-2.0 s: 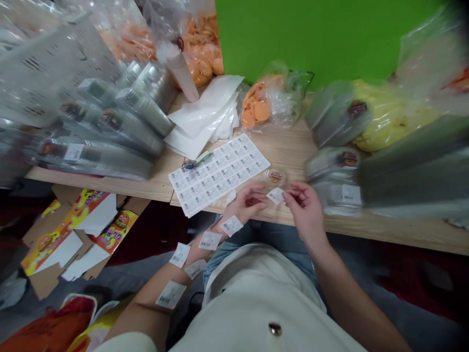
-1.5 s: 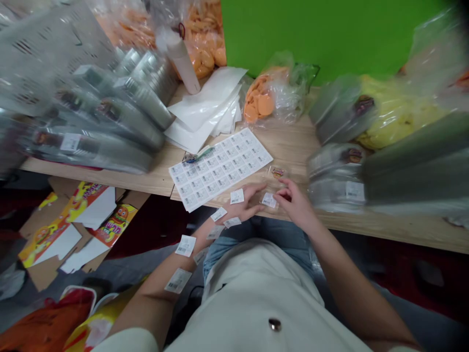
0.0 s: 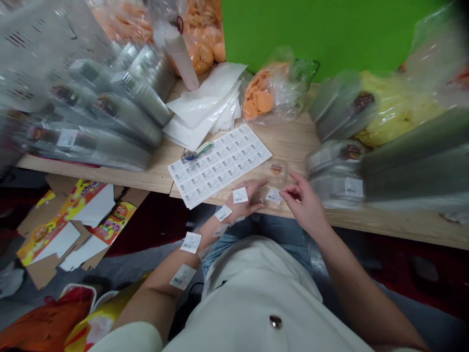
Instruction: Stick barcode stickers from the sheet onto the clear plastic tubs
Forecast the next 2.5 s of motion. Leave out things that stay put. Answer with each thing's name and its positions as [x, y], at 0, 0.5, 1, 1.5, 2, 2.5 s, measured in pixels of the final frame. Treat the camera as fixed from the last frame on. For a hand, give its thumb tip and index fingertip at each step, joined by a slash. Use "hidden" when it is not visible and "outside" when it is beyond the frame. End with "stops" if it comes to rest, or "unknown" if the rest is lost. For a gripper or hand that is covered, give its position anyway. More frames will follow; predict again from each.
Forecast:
clear plastic tub: [276, 182] [274, 182] [274, 182] [275, 180] [356, 170] [393, 172]
white barcode sticker: [274, 197] [270, 197] [270, 196] [270, 194] [353, 186] [391, 188]
left hand: [265, 208]/[268, 184] [265, 207]/[270, 184] [267, 199]/[270, 186] [258, 181]/[262, 174] [274, 179]/[273, 176] [389, 196]/[366, 180]
right hand: [283, 194]/[287, 174] [275, 193]/[278, 175] [275, 194]/[279, 175] [274, 206]/[270, 191] [356, 200]/[358, 179] unknown

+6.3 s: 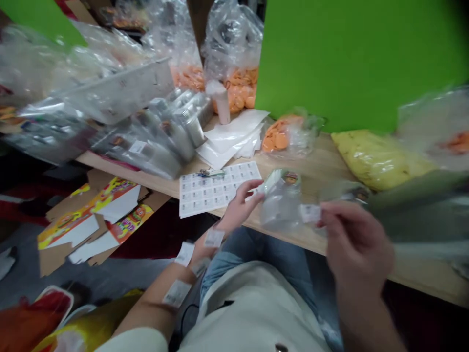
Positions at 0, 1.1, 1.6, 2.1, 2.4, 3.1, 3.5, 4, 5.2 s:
stack of clear plastic tubs: [281, 200] [287, 195] [282, 198] [288, 192] [287, 194] [281, 195] [283, 195] stops
clear plastic tub: [286, 192] [290, 193] [300, 187] [380, 202] [359, 208] stops
white barcode sticker: [311, 213] [288, 206] [300, 198] [387, 208] [360, 222] stops
white barcode sticker: hidden hidden hidden hidden hidden [317, 181] [290, 201] [288, 199] [286, 200]
left hand: [268, 195]/[268, 182] [285, 207]/[284, 184] [263, 185]/[263, 177] [289, 187]/[285, 179] [288, 191]/[279, 170] [276, 191]/[282, 174] [280, 209]/[285, 188] [281, 203]/[284, 190] [280, 202]/[284, 190]
right hand: [316, 214]/[315, 203] [293, 200]/[290, 177] [293, 213]/[299, 186] [370, 225]/[383, 196] [362, 234]/[365, 209] [316, 180]/[313, 174] [291, 195]/[293, 174] [293, 197]/[299, 175] [290, 205]/[301, 180]

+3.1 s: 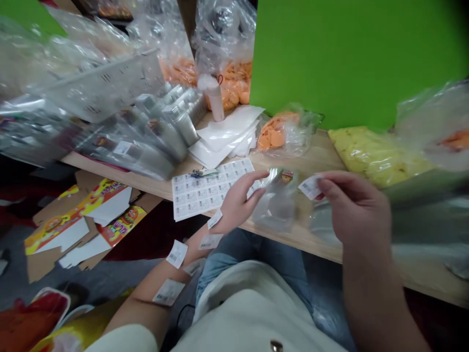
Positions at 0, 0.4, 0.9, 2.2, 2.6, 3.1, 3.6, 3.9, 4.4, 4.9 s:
stack of clear plastic tubs: [275, 199] [278, 199] [279, 198] [279, 196] [286, 189] [287, 198] [275, 201] [279, 198] stops
clear plastic tub: [281, 193] [284, 193] [283, 192] [282, 192] [317, 205] [361, 210] stops
clear plastic tub: hidden hidden hidden hidden hidden [290, 191] [280, 191] [285, 192] stops
white barcode sticker: [311, 187] [284, 205] [282, 203] [280, 204] [321, 218] [337, 220] [352, 223] [362, 224] stops
white barcode sticker: hidden hidden hidden hidden hidden hidden [285, 194] [284, 205] [281, 203] [279, 200]
left hand: [269, 195]/[276, 178] [274, 214]/[279, 191] [275, 208]/[278, 193] [275, 206]/[279, 193] [307, 216]/[304, 194] [303, 198]/[307, 189] [279, 197]/[285, 185] [280, 220]/[279, 187] [275, 203]/[278, 186] [271, 197]/[271, 181]
right hand: [311, 185]/[308, 178] [286, 199]/[288, 176] [288, 200]/[294, 178] [285, 209]/[295, 183] [307, 237]/[322, 200] [353, 221]/[367, 195] [303, 193]/[296, 189] [292, 199]/[297, 176] [287, 199]/[294, 178] [278, 213]/[279, 192]

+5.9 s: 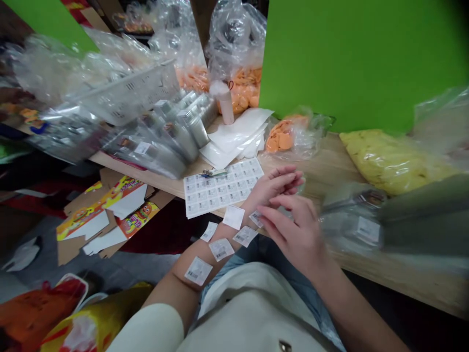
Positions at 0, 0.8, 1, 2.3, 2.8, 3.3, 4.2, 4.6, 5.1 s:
clear plastic tub: hidden [291, 189] [290, 190] [317, 194] [372, 211] stops
clear plastic tub: hidden hidden hidden [288, 192] [288, 192] [288, 192] [290, 194] [290, 191] [313, 197]
white barcode sticker: [257, 218] [294, 198] [288, 203] [312, 208] hidden hidden [371, 226] stops
white barcode sticker: hidden hidden hidden hidden hidden [317, 194] [288, 206] [287, 205] [310, 214]
left hand: [297, 174]/[298, 168] [284, 200]/[279, 181] [281, 217]/[285, 188] [266, 179]/[269, 173] [297, 172]/[297, 165] [277, 177]/[278, 167] [286, 205]/[289, 182] [286, 203]/[287, 180] [309, 208]/[306, 188]
right hand: [268, 219]/[259, 210] [302, 193]/[307, 183] [296, 196]/[301, 182] [316, 224]/[312, 207] [355, 233]/[354, 219] [322, 197]/[318, 191] [295, 201]/[296, 179] [290, 216]/[296, 192] [302, 226]/[318, 197]

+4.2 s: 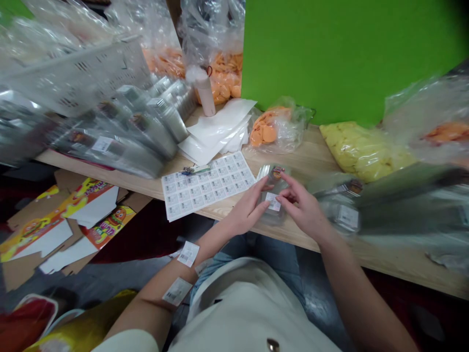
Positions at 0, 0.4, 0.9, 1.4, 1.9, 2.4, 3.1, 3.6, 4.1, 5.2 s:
clear plastic tub: [274, 190] [274, 186] [296, 191] [351, 200] [351, 200] [351, 200] [351, 200] [351, 200] hidden hidden
clear plastic tub: hidden hidden hidden [275, 185] [275, 185] [275, 184] [276, 184] [311, 191] [353, 200] [353, 200]
white barcode sticker: [273, 201] [272, 200] [294, 208] [350, 214] [350, 214] [350, 214] [350, 214] [350, 214] hidden hidden
white barcode sticker: hidden hidden hidden hidden [269, 205] [273, 196] [273, 197] [306, 211] hidden [352, 212]
left hand: [271, 202]/[273, 178] [271, 200]/[271, 176] [293, 205]/[290, 184] [256, 155]/[259, 155] [256, 174]/[258, 167] [261, 198]/[267, 184] [263, 192]/[264, 177] [300, 206]/[295, 183] [271, 160]/[272, 154] [266, 194]/[266, 179]
right hand: [280, 196]/[280, 174] [275, 212]/[280, 188] [287, 223]/[301, 193] [338, 220]/[350, 203] [276, 207]/[276, 212] [280, 194]/[280, 201] [273, 204]/[280, 185] [294, 223]/[312, 189] [312, 220]/[314, 208] [280, 190]/[288, 176]

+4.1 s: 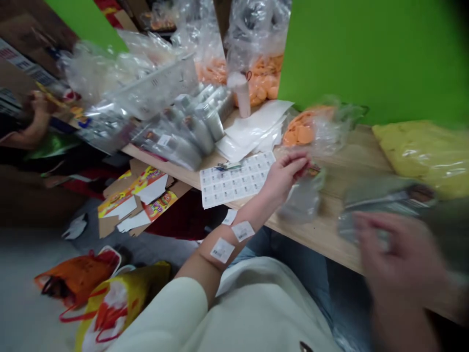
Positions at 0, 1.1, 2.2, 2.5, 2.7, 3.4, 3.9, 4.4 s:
stack of clear plastic tubs: [303, 195] [300, 191] [305, 189] [310, 191] [304, 183] [302, 189] stops
clear plastic tub: [309, 187] [306, 185] [412, 198] [412, 211] stops
white barcode sticker: hidden [303, 196] [407, 214] [411, 227] stops
white barcode sticker: hidden hidden hidden hidden hidden [235, 222] [306, 192] [302, 194]
left hand: [304, 160]/[305, 154] [296, 194]/[297, 179] [323, 184]/[320, 174] [323, 186]/[329, 177] [323, 188]/[327, 187] [305, 183]/[314, 178] [298, 206]/[300, 179] [299, 193]/[300, 177]
right hand: [346, 226]/[351, 214] [312, 192]/[322, 179] [381, 229]/[392, 202] [383, 226]/[389, 204] [258, 222]/[258, 214] [255, 219]/[248, 216] [316, 190]/[320, 170] [313, 191]/[315, 172]

